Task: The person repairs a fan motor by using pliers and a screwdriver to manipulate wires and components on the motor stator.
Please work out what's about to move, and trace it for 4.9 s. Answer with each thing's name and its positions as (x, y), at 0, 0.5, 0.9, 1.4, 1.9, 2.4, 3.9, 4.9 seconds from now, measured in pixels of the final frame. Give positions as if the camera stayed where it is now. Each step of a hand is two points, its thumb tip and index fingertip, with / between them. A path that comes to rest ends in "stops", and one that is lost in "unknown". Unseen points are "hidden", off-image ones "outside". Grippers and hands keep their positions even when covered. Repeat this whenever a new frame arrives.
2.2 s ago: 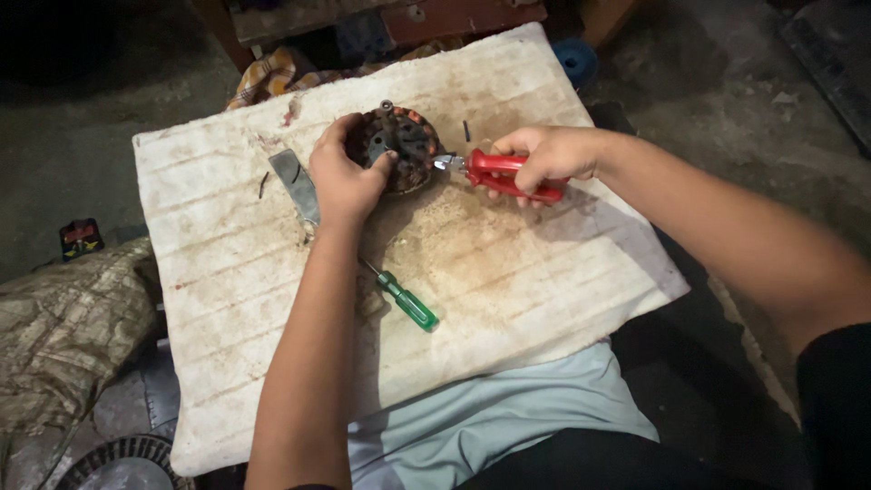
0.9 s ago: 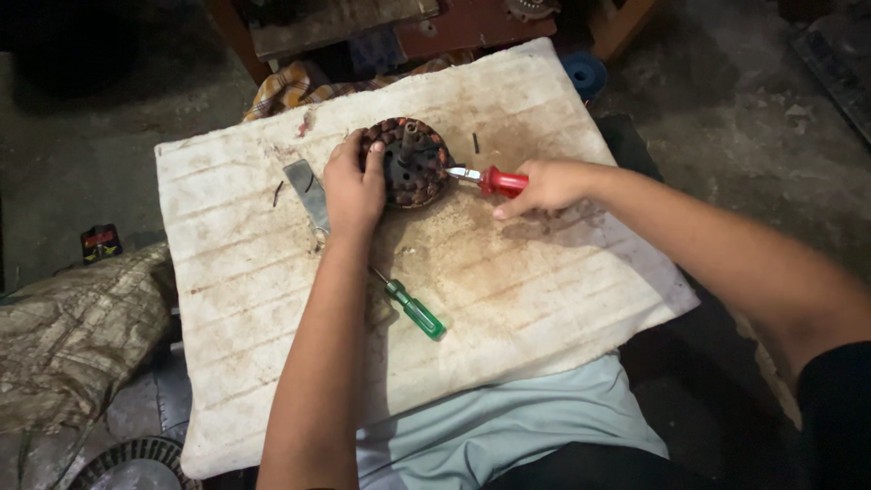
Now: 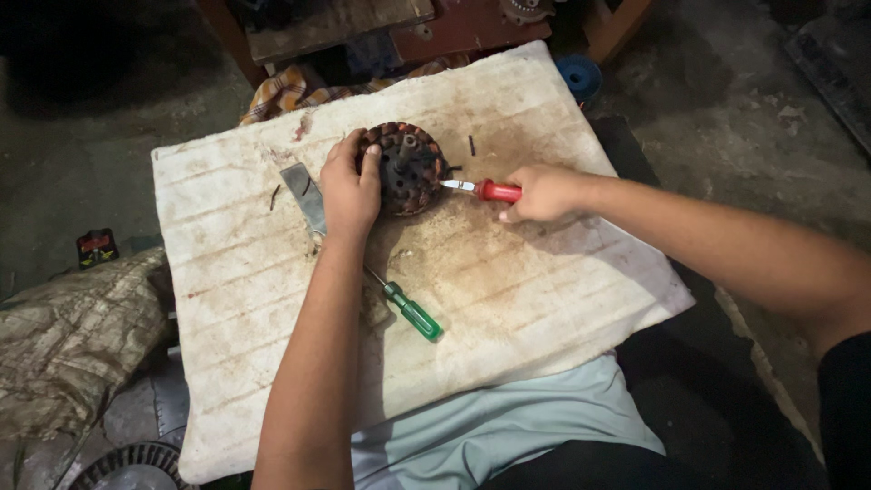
right hand: (503, 224)/(520, 206) (518, 221)/(497, 206) (519, 222)/(504, 214) (527, 208)/(485, 213) (511, 207)/(500, 188) (497, 219)/(523, 219) (503, 223)/(519, 213) (510, 225)/(511, 198)

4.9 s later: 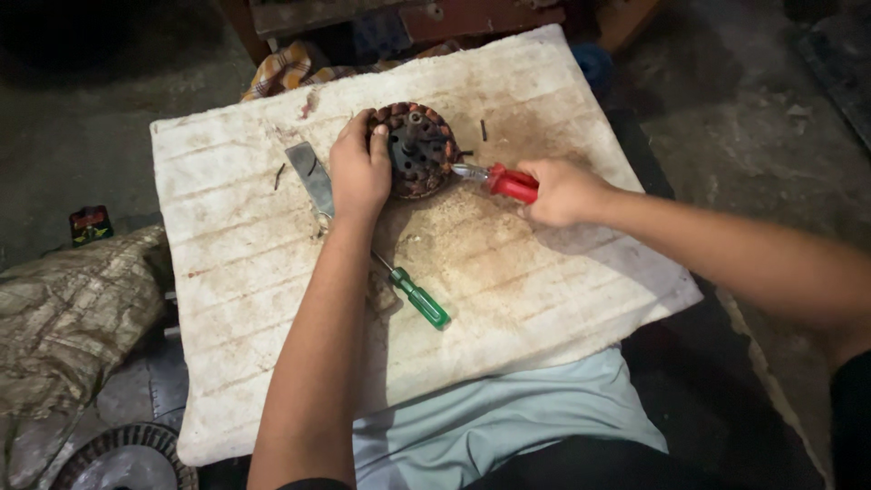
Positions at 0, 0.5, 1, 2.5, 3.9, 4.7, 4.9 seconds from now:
right hand: (519, 216)/(521, 189) (520, 205)/(526, 212) (519, 221)/(530, 208) (518, 211)/(517, 203) (552, 218)/(510, 193) (547, 220)/(511, 203) (548, 215)/(518, 199)

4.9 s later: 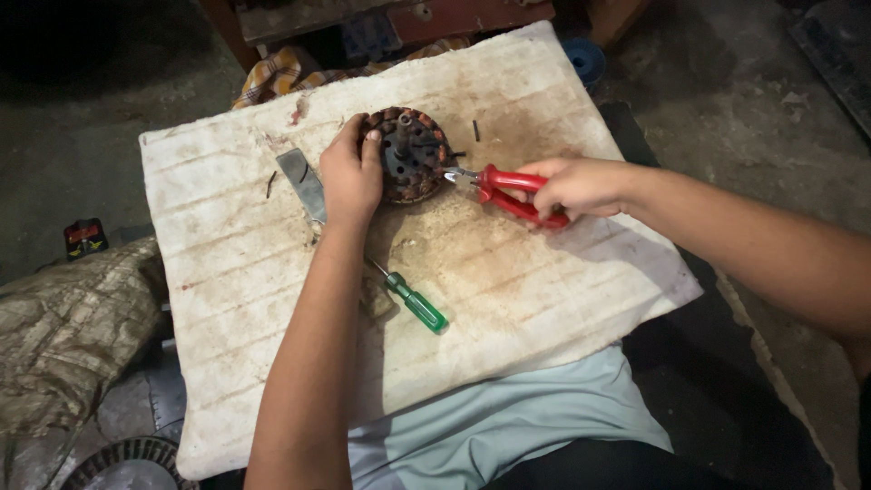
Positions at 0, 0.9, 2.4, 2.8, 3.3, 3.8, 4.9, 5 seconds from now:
right hand: (541, 215)/(511, 200) (501, 206)/(516, 215) (533, 213)/(528, 172) (537, 220)/(501, 204) (534, 220)/(498, 214) (525, 216)/(490, 212) (535, 229)/(493, 210) (540, 223)/(494, 210)

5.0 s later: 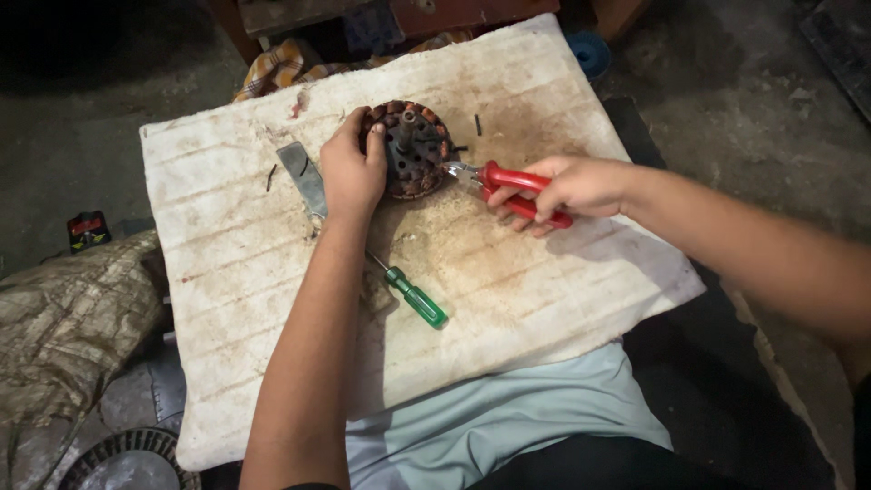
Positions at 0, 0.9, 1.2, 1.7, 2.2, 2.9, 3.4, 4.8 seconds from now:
right hand: (542, 218)/(495, 204) (509, 201)/(506, 180) (504, 223)/(525, 215) (522, 207)/(530, 193) (504, 193)/(501, 194) (512, 206)/(513, 170) (544, 213)/(500, 213) (491, 210)/(522, 199)

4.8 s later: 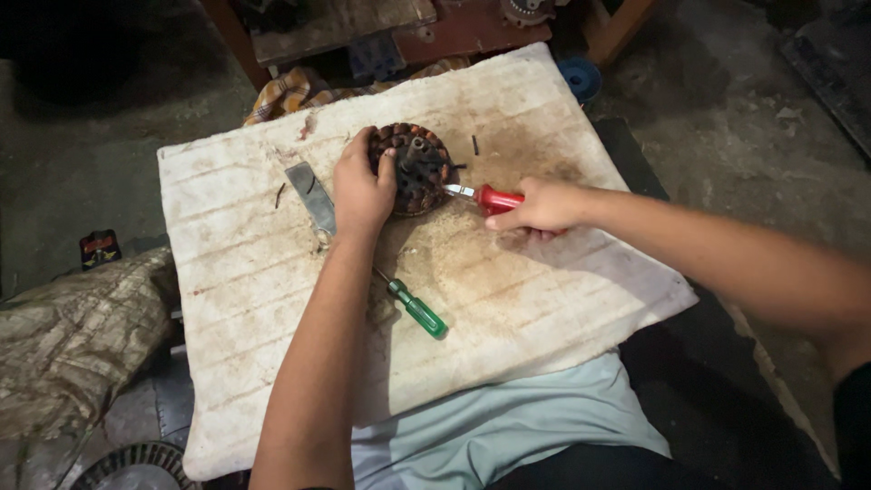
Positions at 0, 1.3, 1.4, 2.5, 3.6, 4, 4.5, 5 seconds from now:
right hand: (491, 223)/(521, 212) (511, 229)/(525, 234) (510, 226)/(519, 234) (505, 238)/(539, 224) (516, 231)/(531, 228) (519, 222)/(524, 216) (520, 226)/(523, 220) (510, 236)/(531, 217)

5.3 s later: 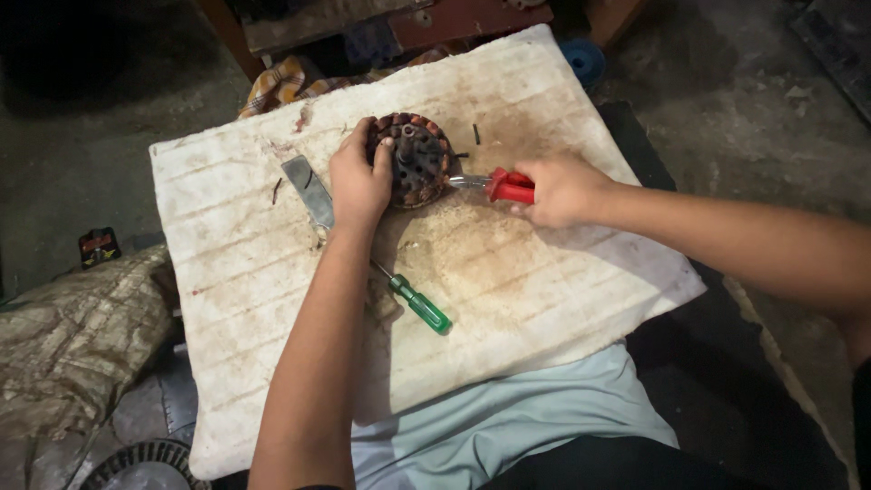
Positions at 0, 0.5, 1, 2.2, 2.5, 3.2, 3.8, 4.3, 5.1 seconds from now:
red-handled cutting pliers: (512, 186) (517, 208) (519, 183) (511, 186) (509, 192) (508, 186) (511, 163) (513, 183) (504, 186)
right hand: (516, 216)/(526, 190) (526, 234)/(535, 223) (539, 205)/(519, 203) (539, 197)/(516, 183) (503, 215)/(528, 221) (521, 220)/(525, 193) (527, 199)/(512, 159) (551, 203)/(512, 201) (504, 213)/(517, 180)

